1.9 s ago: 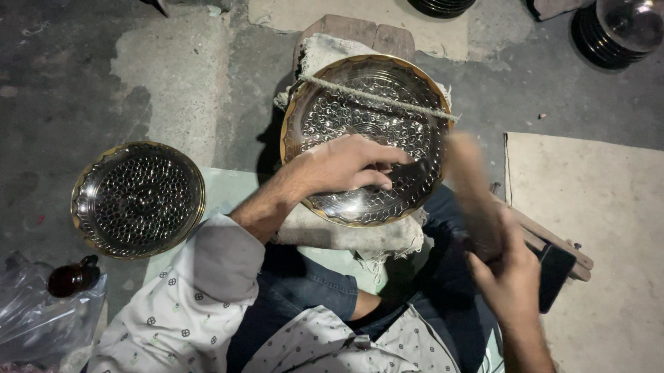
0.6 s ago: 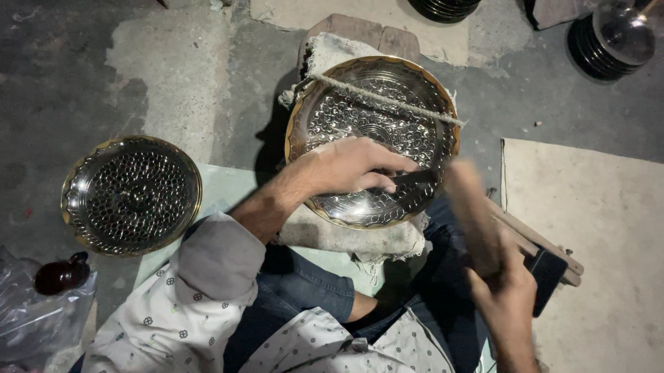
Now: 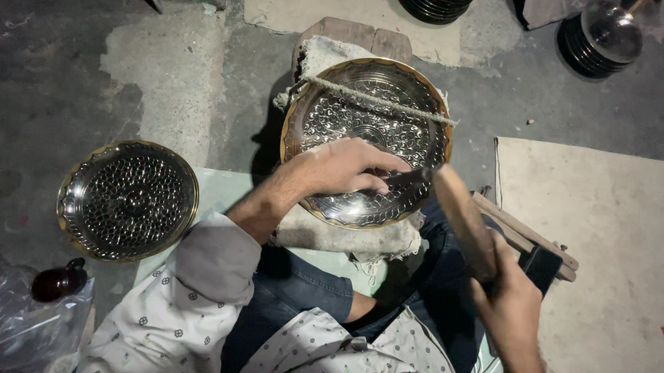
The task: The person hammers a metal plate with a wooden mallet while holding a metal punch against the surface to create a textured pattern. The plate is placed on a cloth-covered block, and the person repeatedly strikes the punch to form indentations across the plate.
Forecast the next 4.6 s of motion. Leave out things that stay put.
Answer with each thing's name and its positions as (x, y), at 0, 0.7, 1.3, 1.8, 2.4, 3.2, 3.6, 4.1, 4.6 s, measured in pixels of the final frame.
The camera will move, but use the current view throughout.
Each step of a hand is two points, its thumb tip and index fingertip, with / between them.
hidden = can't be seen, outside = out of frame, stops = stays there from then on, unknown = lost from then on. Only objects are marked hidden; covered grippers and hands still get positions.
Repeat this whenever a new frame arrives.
wooden stick mallet: (470, 235) (484, 253) (493, 119) (447, 120) (467, 135) (490, 125) (496, 137) (523, 110) (478, 140)
dark metal punch: (405, 178) (379, 128) (347, 144) (348, 145) (349, 152) (352, 143) (344, 147) (369, 140) (364, 141)
left hand: (389, 191)/(413, 167) (390, 156)/(384, 121) (365, 160)/(346, 139) (367, 158)/(349, 154) (365, 160)/(353, 156) (367, 160)/(353, 151) (366, 158)/(352, 142) (385, 157)/(374, 119) (384, 154)/(369, 139)
right hand: (473, 280)/(507, 237) (451, 282)/(479, 253) (497, 157)/(507, 105) (496, 132)/(455, 98) (482, 141)/(456, 98) (508, 141)/(487, 94) (528, 140)/(491, 110) (517, 147)/(541, 91) (494, 147)/(486, 104)

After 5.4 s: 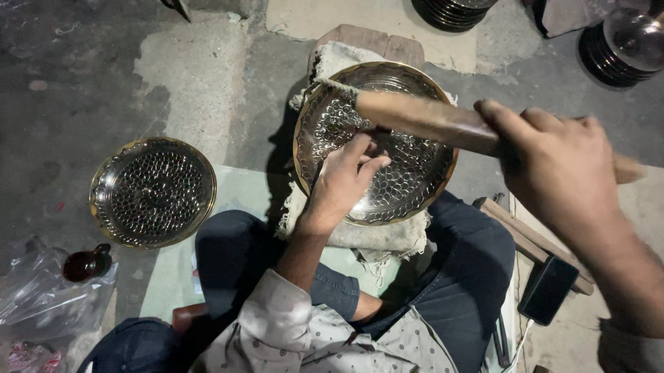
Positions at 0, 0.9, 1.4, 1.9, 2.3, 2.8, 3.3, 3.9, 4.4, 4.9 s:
wooden stick mallet: (482, 135) (499, 116) (511, 150) (504, 135) (496, 144) (473, 130) (479, 139) (498, 145) (512, 160) (481, 154)
dark metal punch: (377, 140) (374, 146) (370, 156) (369, 157) (369, 160) (371, 154) (373, 156) (372, 161) stops
left hand: (390, 156)/(380, 140) (391, 158)/(379, 132) (384, 172)/(368, 143) (382, 174)/(365, 145) (382, 174)/(368, 149) (382, 174)/(367, 157) (382, 174)/(371, 152) (385, 177)/(372, 150) (385, 181)/(375, 150) (382, 179)/(368, 159)
right hand: (495, 142)/(486, 104) (517, 155)/(509, 113) (524, 153)/(500, 123) (522, 154)/(520, 101) (503, 151)/(488, 107) (499, 149)/(483, 112) (496, 156)/(487, 109) (508, 159)/(497, 109) (526, 167)/(500, 133) (490, 174)/(476, 124)

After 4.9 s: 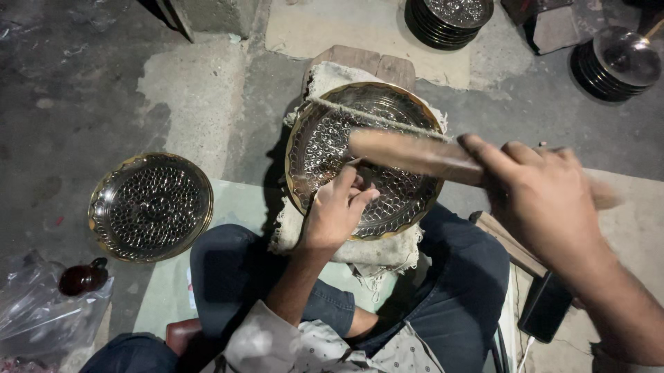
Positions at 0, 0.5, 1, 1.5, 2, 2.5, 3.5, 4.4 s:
wooden stick mallet: (472, 168) (463, 164) (461, 153) (496, 169) (498, 198) (534, 211) (491, 207) (486, 226)
dark metal punch: (366, 176) (366, 177) (371, 171) (371, 172) (374, 168) (388, 185) (393, 182) (396, 189)
left hand: (376, 193)/(362, 172) (375, 192)/(361, 180) (376, 192)/(366, 171) (377, 194)/(369, 166) (382, 192)/(381, 167) (379, 208)/(393, 175) (381, 203)/(393, 172) (380, 209)/(397, 178)
right hand: (481, 188)/(466, 138) (481, 183)/(462, 136) (475, 181)/(473, 135) (503, 174)/(489, 142) (510, 228)/(510, 178) (487, 239)/(521, 198) (487, 250)/(496, 198) (490, 257)/(510, 206)

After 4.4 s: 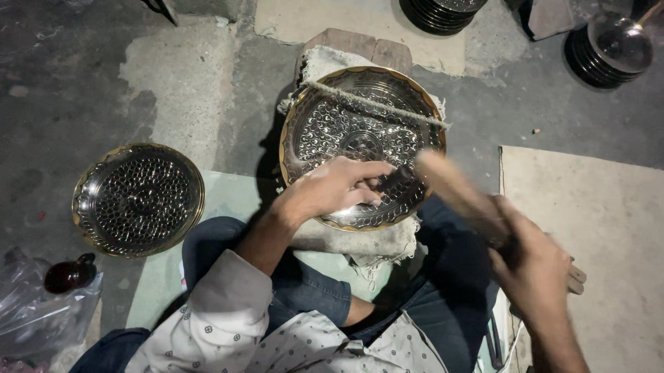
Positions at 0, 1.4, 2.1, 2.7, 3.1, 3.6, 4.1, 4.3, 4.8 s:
wooden stick mallet: (482, 216) (473, 231) (459, 230) (458, 249) (464, 282) (493, 254) (454, 258) (468, 264) (449, 260)
dark metal punch: (392, 179) (396, 187) (398, 193) (396, 200) (392, 197) (396, 199) stops
left hand: (377, 200)/(394, 168) (377, 206)/(398, 178) (379, 206)/(401, 180) (372, 209)/(399, 189) (369, 212)/(396, 186) (371, 211)/(397, 188) stops
right hand: (486, 246)/(507, 195) (461, 266)/(487, 220) (456, 271)/(488, 225) (459, 286)/(488, 248) (440, 312)/(477, 273) (445, 289)/(487, 246) (438, 291)/(476, 244) (442, 290)/(480, 248) (438, 295)/(478, 251)

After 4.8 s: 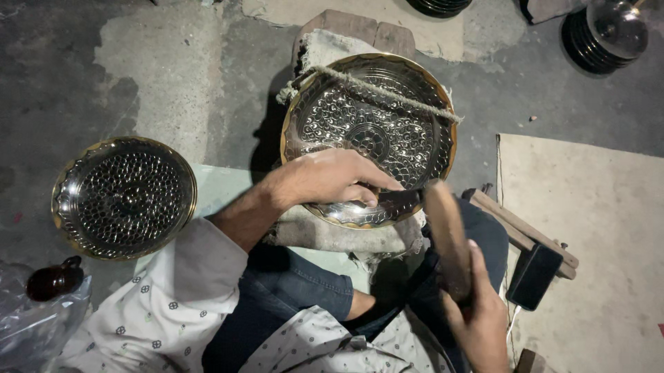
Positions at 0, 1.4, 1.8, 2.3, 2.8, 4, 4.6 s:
wooden stick mallet: (451, 254) (486, 229) (483, 185) (476, 138) (449, 128) (471, 113) (527, 185)
dark metal punch: (399, 197) (377, 147) (353, 159) (348, 159) (349, 153) (352, 152) (389, 147)
left hand: (374, 207)/(403, 187) (376, 176)/(378, 140) (364, 179)/(351, 148) (362, 174)/(346, 151) (361, 177)/(346, 150) (361, 172)/(347, 142) (387, 174)/(395, 134)
right hand: (440, 289)/(481, 244) (462, 270)/(501, 226) (502, 201)/(492, 168) (488, 148)/(470, 102) (478, 150)/(461, 117) (499, 152)/(480, 114) (518, 219)/(548, 172)

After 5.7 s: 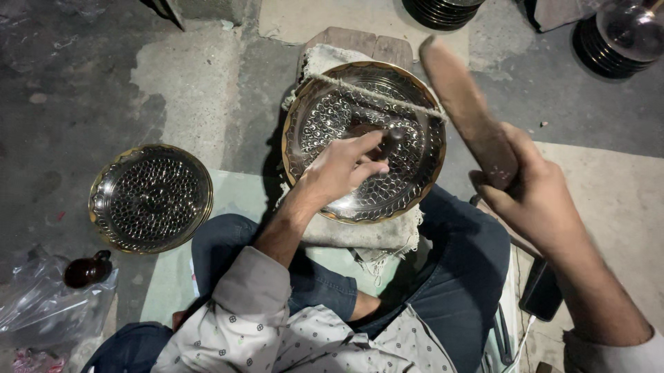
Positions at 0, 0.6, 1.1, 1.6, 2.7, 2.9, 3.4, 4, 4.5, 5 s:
wooden stick mallet: (482, 133) (493, 148) (500, 164) (504, 179) (512, 150) (507, 154) (507, 169) (499, 177) (575, 170) (490, 183)
dark metal punch: (388, 143) (391, 144) (390, 146) (380, 124) (403, 144) (405, 144) (407, 144) (401, 137) (401, 160) (396, 160)
left hand: (386, 169)/(386, 146) (388, 169)/(392, 139) (386, 170)/(393, 139) (389, 158)/(394, 122) (395, 168)/(404, 136) (395, 167)/(407, 133) (395, 168)/(409, 133) (394, 166)/(406, 132) (391, 184)/(403, 151) (392, 181)/(401, 150)
right hand: (483, 189)/(492, 127) (489, 189)/(495, 140) (513, 199)/(525, 148) (523, 215)/(533, 169) (490, 198)/(506, 153) (493, 199)/(505, 149) (493, 205)/(512, 160) (517, 218)/(528, 170) (509, 216)/(530, 190) (485, 214)/(500, 177)

